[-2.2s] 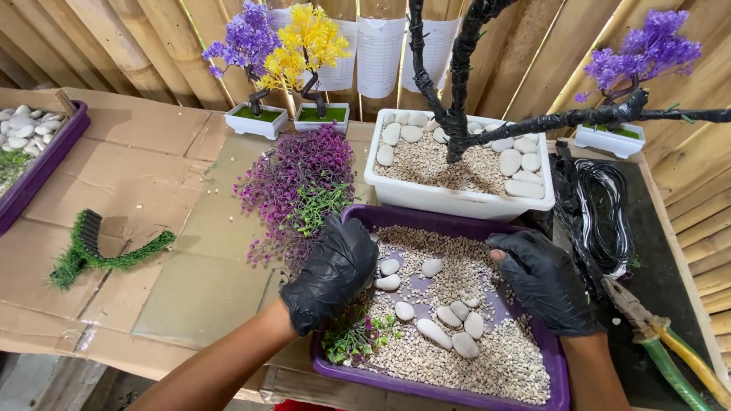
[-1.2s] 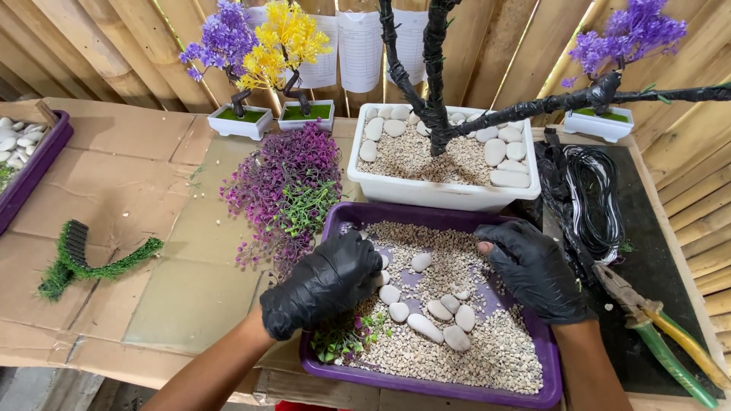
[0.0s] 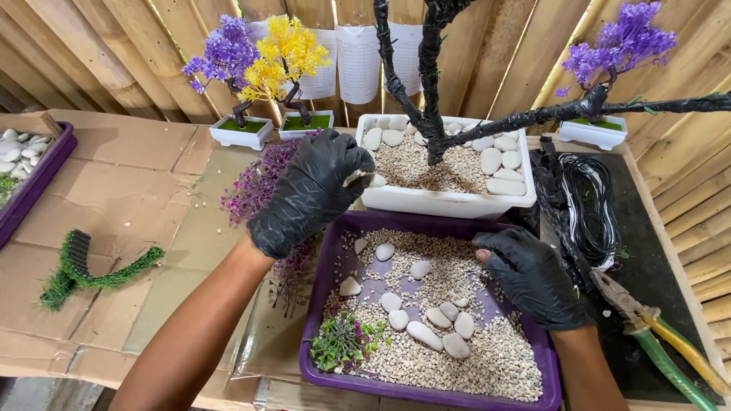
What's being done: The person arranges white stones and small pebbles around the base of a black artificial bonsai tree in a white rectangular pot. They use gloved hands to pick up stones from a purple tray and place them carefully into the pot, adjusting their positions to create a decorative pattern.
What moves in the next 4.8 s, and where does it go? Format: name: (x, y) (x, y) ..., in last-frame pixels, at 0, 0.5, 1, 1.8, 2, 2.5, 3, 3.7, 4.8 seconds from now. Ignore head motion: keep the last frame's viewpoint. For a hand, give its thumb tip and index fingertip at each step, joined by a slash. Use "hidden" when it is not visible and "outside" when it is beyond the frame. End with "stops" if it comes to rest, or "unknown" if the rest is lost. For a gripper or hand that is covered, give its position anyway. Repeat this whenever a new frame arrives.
long narrow white stone: (424, 335) (424, 335) (424, 335) (424, 335) (424, 335) (424, 335) (424, 335) (430, 334) (469, 186)
left hand: (366, 180)/(364, 169) (380, 179)/(379, 172) (377, 178)/(376, 167) (389, 172)/(380, 170) (375, 164)/(369, 163) (363, 211)/(386, 162) (368, 215)/(385, 166) (412, 352)/(415, 316) (469, 188)/(459, 183)

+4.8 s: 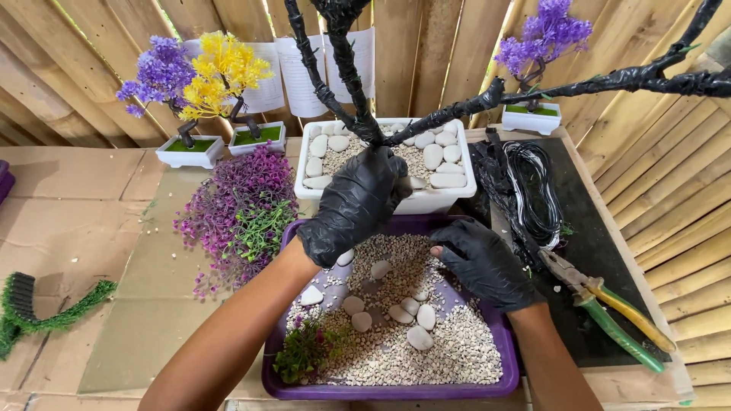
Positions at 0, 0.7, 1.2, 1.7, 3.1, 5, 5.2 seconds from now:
long narrow white stone: (413, 183) (361, 289) stops
small oval white stone: (380, 269) (379, 267) (355, 212) (333, 162) (322, 162) (330, 163) (330, 163)
round flat white stone: hidden hidden hidden (413, 278) (417, 274) (424, 267) (422, 266)
left hand: (412, 185)/(403, 181) (378, 271)/(375, 273) (371, 251)/(366, 257) (328, 150)/(320, 146) (332, 163)/(320, 155) (404, 320)/(394, 312) (370, 268)/(396, 287)
right hand: (431, 245)/(432, 237) (416, 300)/(411, 274) (414, 279)/(408, 270) (418, 276)/(412, 272) (417, 273)/(419, 272) (423, 311)/(438, 311) (421, 278)/(432, 287)

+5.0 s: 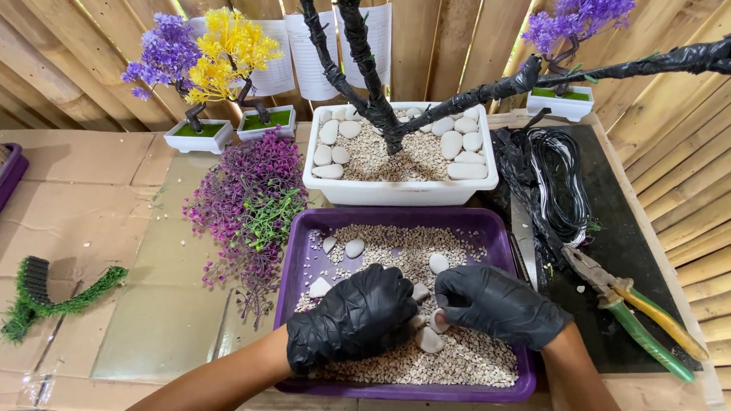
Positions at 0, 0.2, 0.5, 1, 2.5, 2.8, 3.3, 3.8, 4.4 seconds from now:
small greyish-white stone: (419, 292) (417, 290) (385, 234) (331, 136) (347, 136) (348, 127) stops
left hand: (415, 317)/(406, 309) (381, 262)/(408, 282) (430, 283)/(426, 287) (346, 146)/(339, 134) (356, 144)/(347, 134) (335, 127)/(336, 121) (343, 132)/(345, 126) (347, 139)/(343, 132) (341, 143)/(343, 140)
right hand: (435, 309)/(451, 308) (435, 274)/(446, 284) (437, 259)/(435, 248) (437, 254)/(440, 250) (436, 255)/(439, 250) (438, 255)/(439, 248) (437, 256)/(440, 246) stops

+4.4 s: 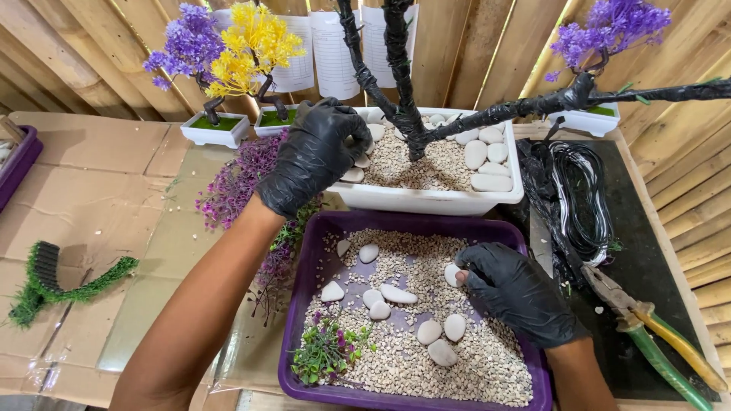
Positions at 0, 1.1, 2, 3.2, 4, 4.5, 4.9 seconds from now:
round flat white stone: (453, 274) (452, 277) (459, 280) (479, 249) (464, 270) stops
left hand: (362, 147)/(364, 144) (391, 200)/(386, 142) (405, 202)/(398, 132) (402, 187)/(397, 123) (419, 174)/(420, 123) (419, 175)/(414, 127) (420, 177)/(409, 132)
right hand: (454, 273)/(453, 260) (449, 282)/(447, 260) (455, 283)/(451, 261) (477, 255)/(480, 243) (499, 227)/(501, 217) (447, 133)/(458, 122) (432, 125)/(449, 123)

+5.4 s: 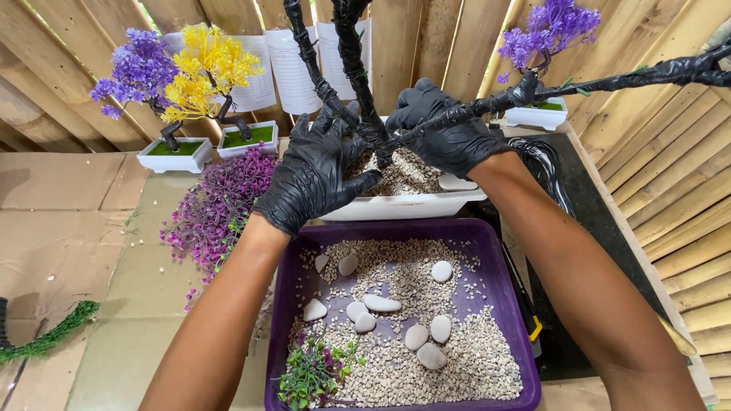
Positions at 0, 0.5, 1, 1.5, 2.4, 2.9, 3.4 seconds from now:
left hand: (382, 181)/(373, 140) (376, 177)/(374, 137) (376, 174)/(373, 132) (377, 177)/(374, 133) (382, 177)/(379, 129) (377, 172)/(370, 134) (371, 164)/(366, 129)
right hand: (388, 138)/(397, 139) (396, 136)/(405, 135) (385, 140)/(395, 139) (395, 135)/(399, 137) (443, 336)/(432, 329) (439, 316)/(419, 304) (329, 278)/(334, 270)

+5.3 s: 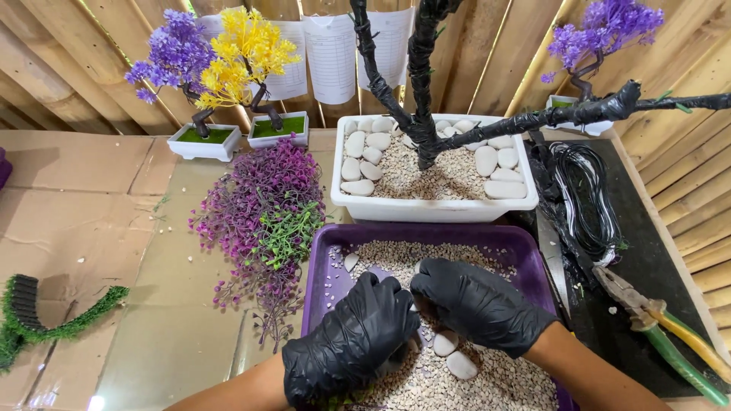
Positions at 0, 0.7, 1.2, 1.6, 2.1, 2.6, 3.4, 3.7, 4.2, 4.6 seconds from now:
rounded white stone: hidden (373, 154) (384, 152) (392, 150) (401, 148) (401, 148) hidden hidden (403, 146) hidden
left hand: (407, 305)/(392, 305) (376, 152)/(384, 141) (394, 141)/(395, 130) (400, 141)/(385, 142) (398, 137)/(393, 136) (404, 144)/(399, 130) (406, 182)/(408, 148) (404, 180)/(407, 146) (406, 179)/(403, 140) (415, 183)/(408, 145)
right hand: (421, 269)/(424, 309) (429, 300)/(424, 282) (430, 302)/(422, 278) (430, 301)/(425, 280) (428, 300)/(424, 278) (430, 301)/(424, 279) (431, 300)/(426, 283) stops

